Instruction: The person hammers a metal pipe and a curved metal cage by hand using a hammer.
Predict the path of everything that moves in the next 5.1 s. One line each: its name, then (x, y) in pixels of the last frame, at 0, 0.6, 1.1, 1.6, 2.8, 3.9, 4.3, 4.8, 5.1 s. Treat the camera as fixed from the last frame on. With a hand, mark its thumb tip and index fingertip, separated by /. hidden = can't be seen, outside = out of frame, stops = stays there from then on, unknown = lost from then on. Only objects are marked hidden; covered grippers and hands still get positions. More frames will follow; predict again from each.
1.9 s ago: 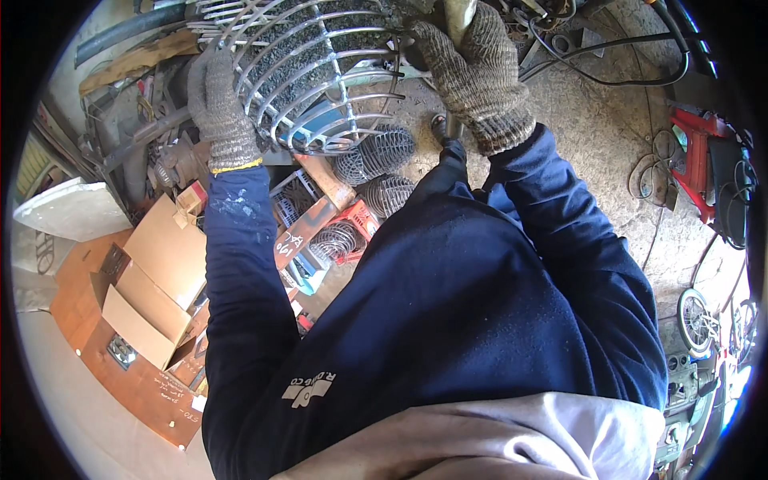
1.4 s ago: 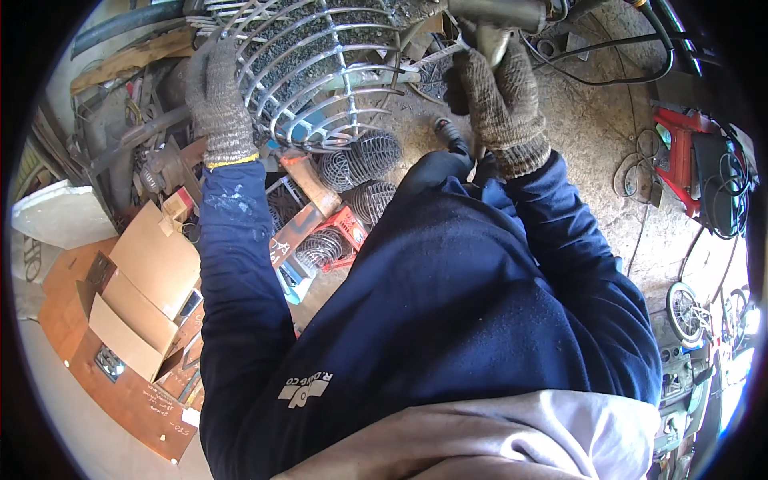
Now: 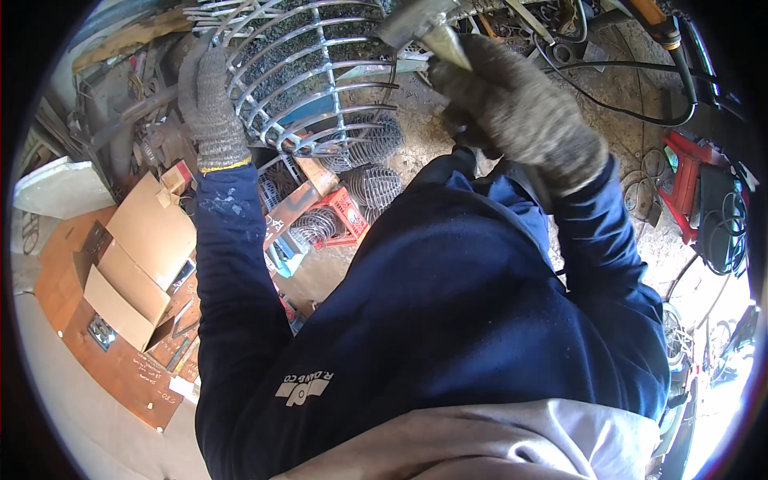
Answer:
curved metal wire cage: (310, 72) (314, 70) (308, 71) (309, 69) (308, 67) (282, 29) (274, 45) (266, 26) (262, 26)
steel hammer with cylindrical head and pipe handle: (444, 46) (497, 9) (482, 60) (521, 27) (447, 75) (549, 88) (549, 85) (563, 92) (560, 91)
left hand: (215, 55)/(214, 43) (217, 53)/(217, 39) (214, 53)/(218, 41) (213, 53)/(214, 41) (215, 52)/(213, 38) (389, 23)/outside (408, 4)/outside (392, 12)/(398, 1) (372, 12)/(377, 1)
right hand: (439, 69)/(444, 61) (455, 39)/(457, 37) (460, 92)/(463, 68) (477, 54)/(477, 44) (435, 105)/(454, 62) (523, 111)/(539, 89) (525, 108)/(538, 91) (537, 107)/(549, 95) (534, 107)/(547, 97)

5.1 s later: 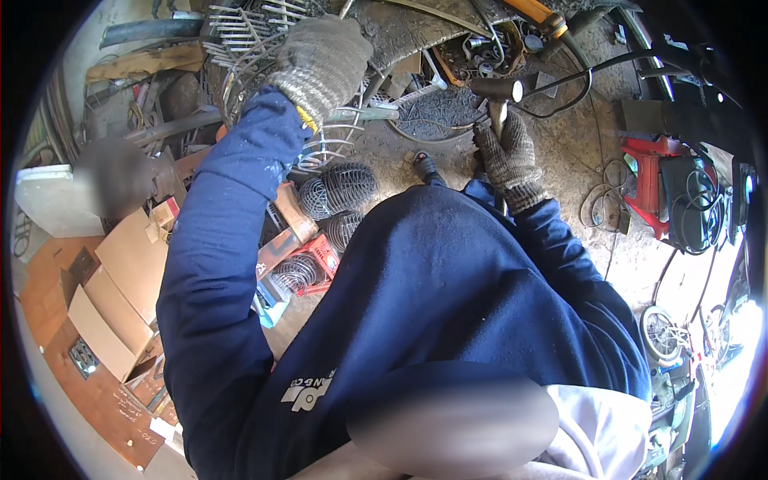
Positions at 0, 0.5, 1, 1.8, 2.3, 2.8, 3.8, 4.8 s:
steel hammer with cylindrical head and pipe handle: (497, 108) (498, 108) (500, 105) (495, 99) (502, 99) (494, 103) (499, 82) (510, 90)
left hand: (344, 59)/(348, 50) (347, 54)/(343, 47) (350, 56)/(341, 49) (362, 57)/(350, 52) (372, 54)/(361, 48) (358, 61)/(350, 53) (368, 56)/(358, 49) (352, 56)/(350, 50)
right hand: (476, 125)/(488, 116) (477, 126)/(488, 118) (478, 121)/(492, 112) (476, 116)/(487, 110) (480, 116)/(493, 104) (478, 125)/(490, 109) (491, 103)/(498, 86) (494, 117)/(512, 94)

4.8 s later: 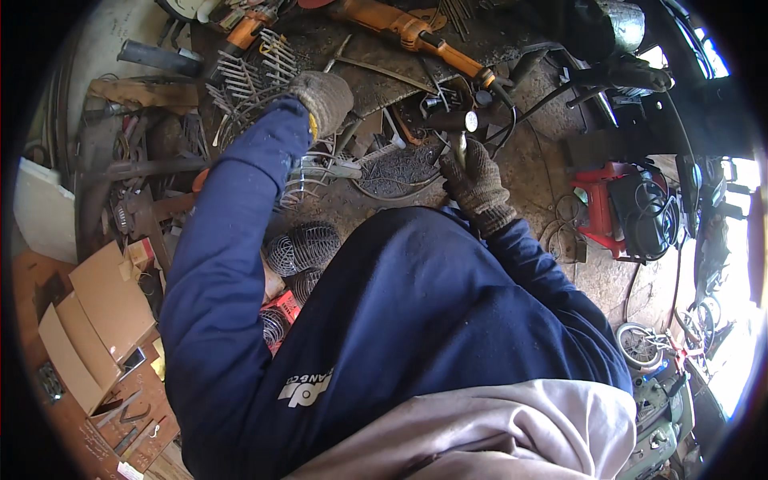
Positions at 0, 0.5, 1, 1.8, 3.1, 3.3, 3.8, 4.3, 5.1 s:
curved metal wire cage: (254, 114) (254, 107) (257, 113) (273, 145) (285, 139) stops
steel hammer with cylindrical head and pipe handle: (457, 139) (472, 140) (465, 138) (507, 39) stops
chipping hammer with flat metal handle: (382, 71) (382, 71) (382, 71) (355, 68) (384, 114) (369, 121) (394, 77) (398, 77) (382, 71)
left hand: (328, 113)/(326, 108) (329, 113)/(325, 105) (328, 113)/(324, 107) (232, 154)/(215, 140) (243, 139)/(227, 125) (248, 137)/(229, 125) (247, 137)/(228, 125) (244, 137)/(228, 125) (242, 141)/(224, 130)
right hand: (443, 160)/(457, 141) (457, 160)/(467, 148) (452, 154)/(466, 132) (397, 49)/(401, 40) (393, 148)/(388, 132) (385, 141)/(377, 120) (389, 113)/(386, 104) (393, 95)/(391, 81) (356, 119)/(355, 95)

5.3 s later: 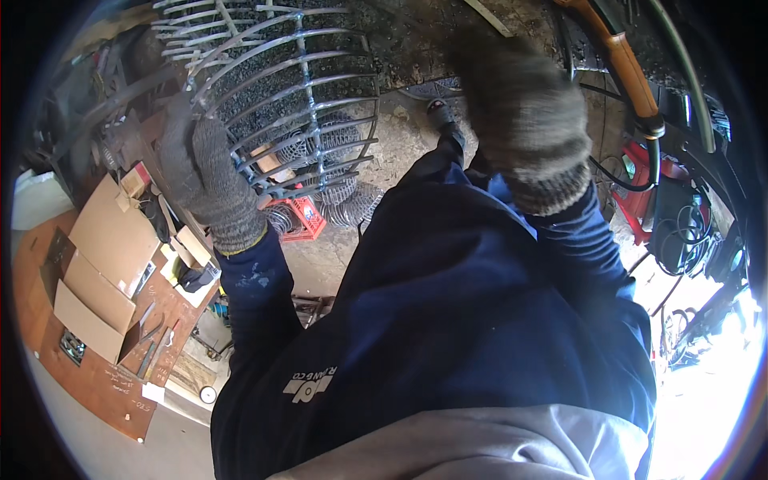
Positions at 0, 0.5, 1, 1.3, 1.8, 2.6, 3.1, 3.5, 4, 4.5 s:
steel hammer with cylindrical head and pipe handle: (686, 70) (686, 70) (686, 70) (665, 25) (569, 32) (418, 90) (487, 75) (451, 74) (453, 77) (429, 86)
left hand: (208, 121)/(184, 103) (208, 119)/(188, 94) (191, 102)/(176, 86) (195, 88)/(185, 66) (199, 76)/(196, 56) (193, 93)/(186, 67) (183, 103)/(187, 66) (180, 106)/(179, 72) (192, 102)/(175, 74) (177, 85)/(173, 83)
right hand: (461, 75)/(464, 39) (386, 112)/(371, 65) (648, 44)/(678, 41) unknown

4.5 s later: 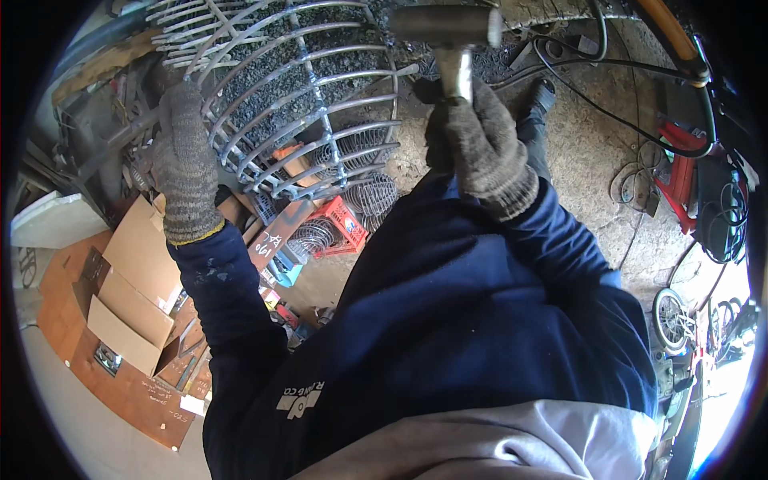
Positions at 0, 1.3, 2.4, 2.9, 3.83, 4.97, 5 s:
curved metal wire cage: (300, 96) (305, 102) (314, 142) (323, 126) (309, 102) (343, 113) (343, 113)
steel hammer with cylindrical head and pipe handle: (454, 65) (511, 80) (595, 141) (580, 133) (445, 100) (536, 119) (536, 119)
left hand: (184, 94)/(184, 96) (188, 93)/(183, 84) (372, 37)/(375, 3) (395, 14)/outside (253, 82)/(242, 40) (313, 76)/(301, 36) (334, 74)/(329, 36)
right hand: (456, 104)/(427, 86) (477, 109)/(439, 93) (577, 155)/(564, 142) (562, 146)/(553, 137) (442, 142)/(421, 109) (516, 139)/(511, 118) (517, 140)/(512, 120)

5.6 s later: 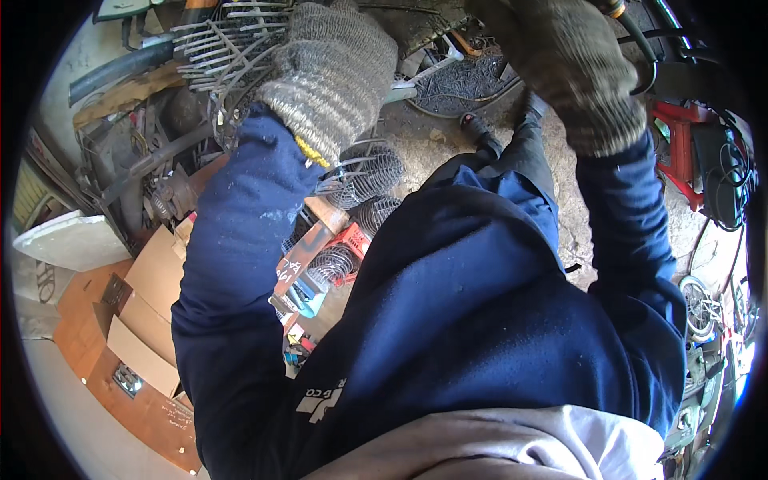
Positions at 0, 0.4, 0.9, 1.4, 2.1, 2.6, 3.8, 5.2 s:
curved metal wire cage: (258, 74) (318, 85) (300, 108) (308, 101) (298, 109) (298, 109) (308, 108) (304, 102)
steel hammer with cylindrical head and pipe handle: (528, 87) (544, 60) (568, 16) (568, 16) (568, 16) (568, 16) hidden hidden
chipping hammer with flat metal handle: hidden hidden hidden hidden (530, 12) (454, 118) (411, 153) (404, 152)
left hand: (346, 70)/(339, 58) (321, 84)/(308, 69) (269, 137)/(248, 122) (270, 132)/(248, 117) (528, 159)/(519, 90) (485, 152)/(499, 150) (262, 119)/(227, 110) (261, 120)/(226, 110)
right hand: (473, 12)/outside outside outside outside (520, 96)/(484, 68) (486, 211)/(474, 153) (437, 232)/(426, 200) (430, 229)/(410, 185)

